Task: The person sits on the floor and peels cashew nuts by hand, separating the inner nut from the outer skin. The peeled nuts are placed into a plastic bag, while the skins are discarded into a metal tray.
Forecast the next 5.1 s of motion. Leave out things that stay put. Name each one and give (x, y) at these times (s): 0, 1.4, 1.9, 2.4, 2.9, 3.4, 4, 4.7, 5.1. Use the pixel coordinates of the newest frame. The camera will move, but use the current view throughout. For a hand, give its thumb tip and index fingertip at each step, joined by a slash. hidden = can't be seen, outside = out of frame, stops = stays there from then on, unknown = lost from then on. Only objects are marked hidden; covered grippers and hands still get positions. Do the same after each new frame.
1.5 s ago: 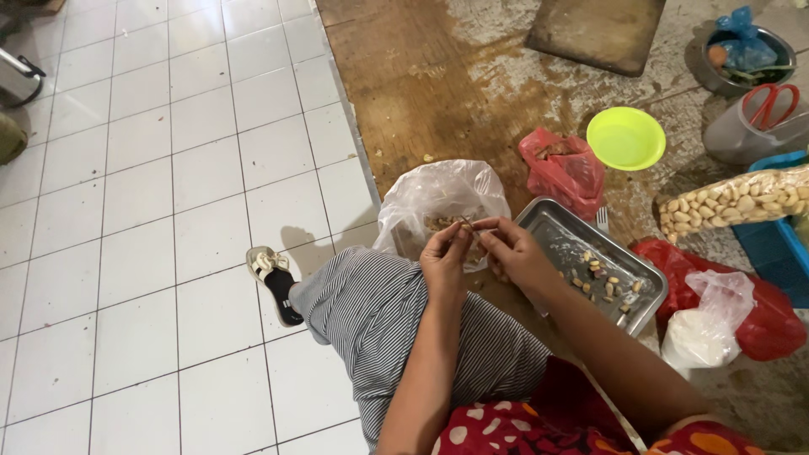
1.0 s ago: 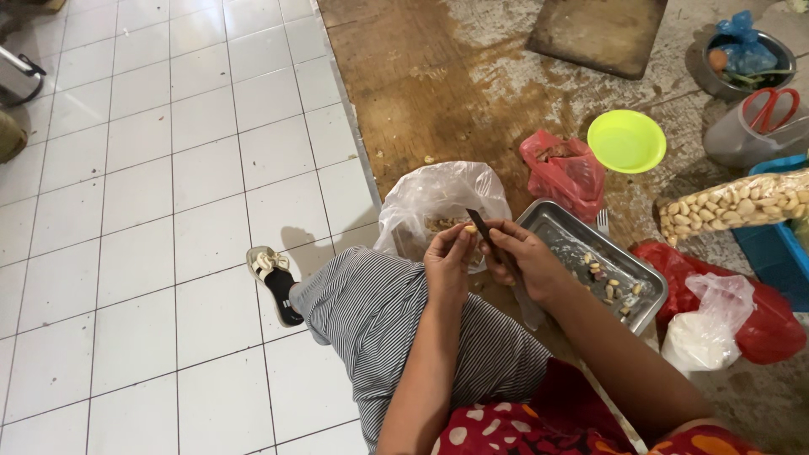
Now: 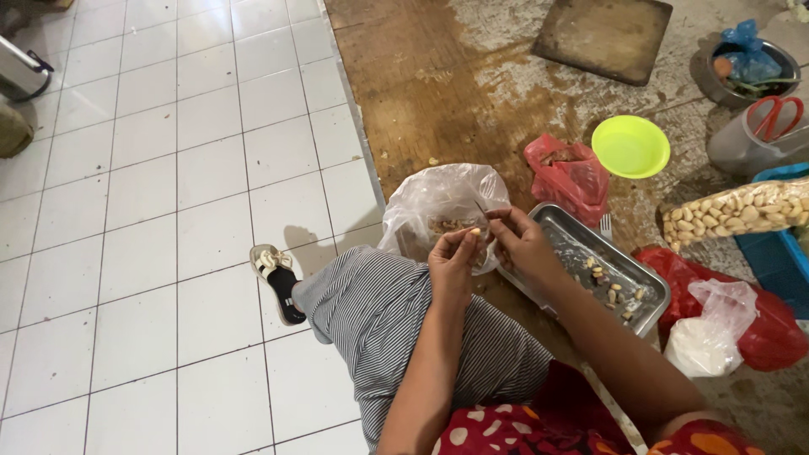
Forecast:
small knife: (498, 235) hidden outside (634, 268) (646, 269) (660, 270) (569, 264) (538, 266) (536, 265)
cashew nut: (475, 231) outside hidden hidden hidden hidden hidden hidden hidden
cashew nut: hidden hidden hidden hidden hidden (631, 276) (534, 260) (510, 243) (508, 242)
left hand: (470, 236)/(469, 233) (467, 256)/(477, 258) (474, 251)/(483, 254) (469, 249)/(485, 269) (465, 248)/(487, 256) (490, 254)/(503, 258) (523, 265)/(526, 261) (501, 248)/(502, 240) (502, 248)/(504, 241)
right hand: (494, 225)/(486, 221) outside outside (640, 282)/(641, 274) (661, 303)/(653, 295) (636, 277)/(633, 268) (553, 270)/(545, 244) (529, 265)/(516, 241) (533, 268)/(519, 243)

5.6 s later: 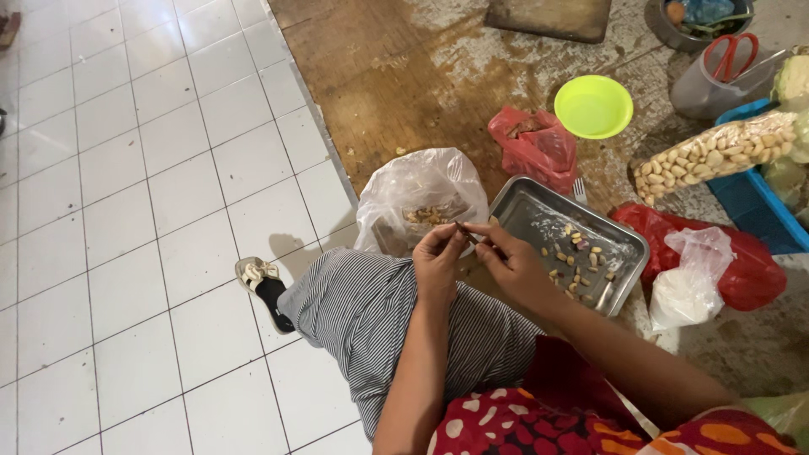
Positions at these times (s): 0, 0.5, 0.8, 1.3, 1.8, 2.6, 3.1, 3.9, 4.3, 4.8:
small knife: (484, 245) (481, 244) (477, 243) (476, 243) (479, 243) (470, 235) (486, 225) (493, 200) (476, 232) (478, 236)
right hand: (480, 250)/(467, 228) (478, 242)/(465, 224) (476, 244)/(460, 227) (475, 247)/(462, 226) (475, 249)/(462, 228) (473, 234)/(458, 224) (480, 201)/(463, 204) (473, 211)/(473, 207) (485, 238)/(471, 217) (482, 241)/(466, 217)

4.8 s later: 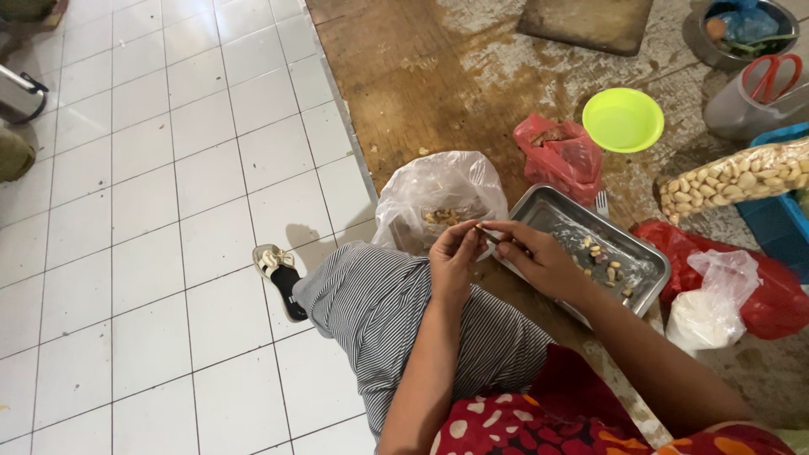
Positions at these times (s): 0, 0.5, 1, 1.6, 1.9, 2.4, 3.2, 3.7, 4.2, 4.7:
small knife: (498, 243) (498, 240) (497, 246) (496, 247) (496, 247) (496, 247) (481, 237) (496, 238) stops

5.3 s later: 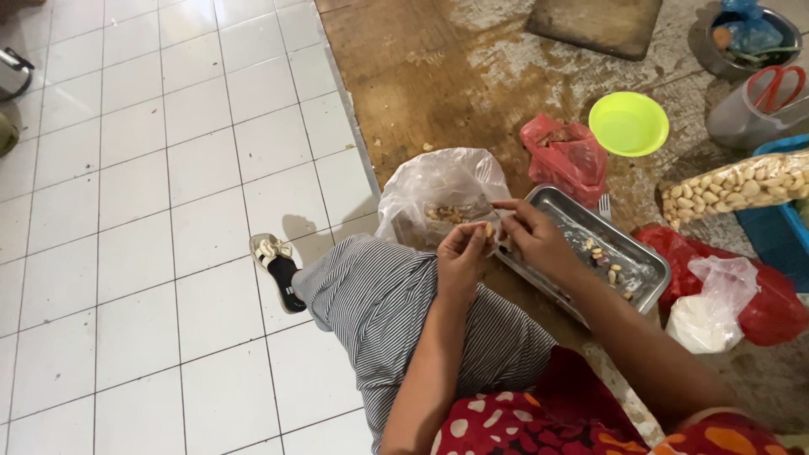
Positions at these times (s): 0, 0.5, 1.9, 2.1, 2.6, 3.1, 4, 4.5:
small knife: (508, 222) (495, 185) hidden outside hidden hidden (572, 244) hidden
cashew nut: (488, 230) (466, 220) outside hidden hidden hidden hidden hidden
left hand: (479, 229)/(486, 225) (456, 223)/(461, 216) (472, 240)/(479, 237) (472, 241)/(482, 248) (454, 237)/(478, 257) (459, 235)/(484, 243) (495, 242)/(505, 248) (446, 272)/(471, 284)
right hand: (505, 221)/(491, 207) (473, 202)/(486, 204) outside outside (602, 270)/(617, 268) (564, 269)/(566, 263) (559, 265)/(562, 263) (520, 306)/(521, 299)

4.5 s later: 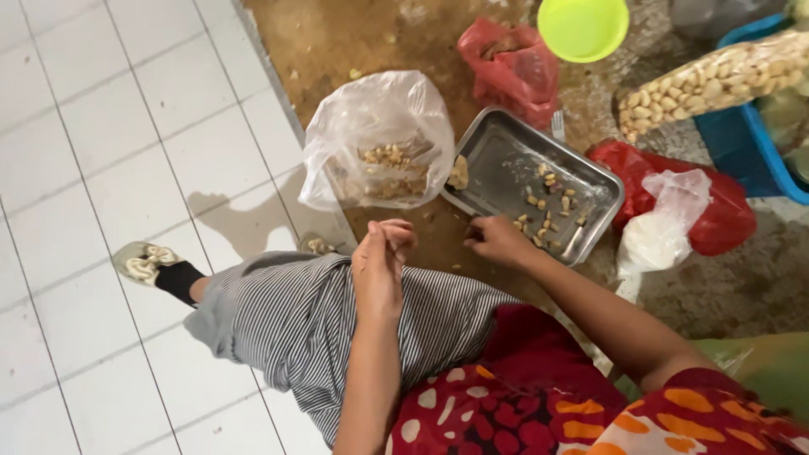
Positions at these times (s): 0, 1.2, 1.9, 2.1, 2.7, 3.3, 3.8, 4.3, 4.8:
small knife: hidden (445, 217) (440, 202) (439, 198) (437, 194) (428, 177) (426, 145) (423, 124) (424, 120)
cashew nut: hidden (422, 223) (426, 181) (422, 186) (420, 185) (416, 171) (403, 162) (397, 154) (397, 154)
left hand: (372, 225)/(403, 236) (417, 226)/(426, 223) (416, 185)/(420, 180) (414, 187)/(417, 182) (416, 185)/(419, 186) (412, 173)/(416, 176) (397, 160)/(404, 161) (388, 157)/(399, 150) (393, 155)/(400, 149)
right hand: (467, 244)/(469, 237) (429, 242)/(428, 223) (476, 181)/(453, 166) (452, 212)/(434, 184) (446, 208)/(429, 181) (442, 192)/(425, 171) (433, 152)/(415, 136) (421, 127)/(400, 106) (417, 120)/(410, 120)

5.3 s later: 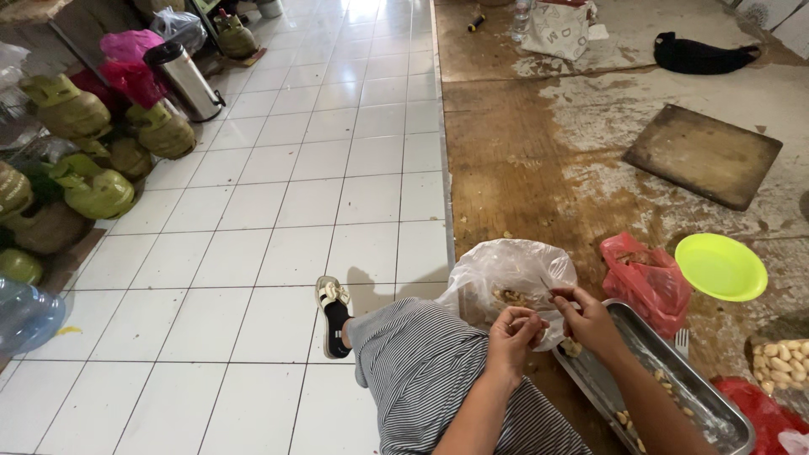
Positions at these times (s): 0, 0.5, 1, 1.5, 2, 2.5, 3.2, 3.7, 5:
small knife: (559, 300) (567, 312) (565, 325) (564, 339) (549, 338) (546, 339) (546, 340) (547, 335) (560, 329)
left hand: (536, 314)/(534, 313) (541, 317)/(536, 313) (537, 317)/(534, 308) (526, 325)/(528, 320) (524, 326)/(529, 330) (527, 328)/(528, 335) (525, 329)/(523, 336) (527, 328)/(526, 336) (520, 326)/(523, 317)
right hand: (557, 299)/(552, 292) (568, 314)/(563, 309) (582, 326)/(572, 319) (568, 351)/(554, 332) (552, 353)/(544, 323) (553, 353)/(545, 321) (552, 354)/(541, 324) (552, 347)/(544, 324) (562, 323)/(546, 305)

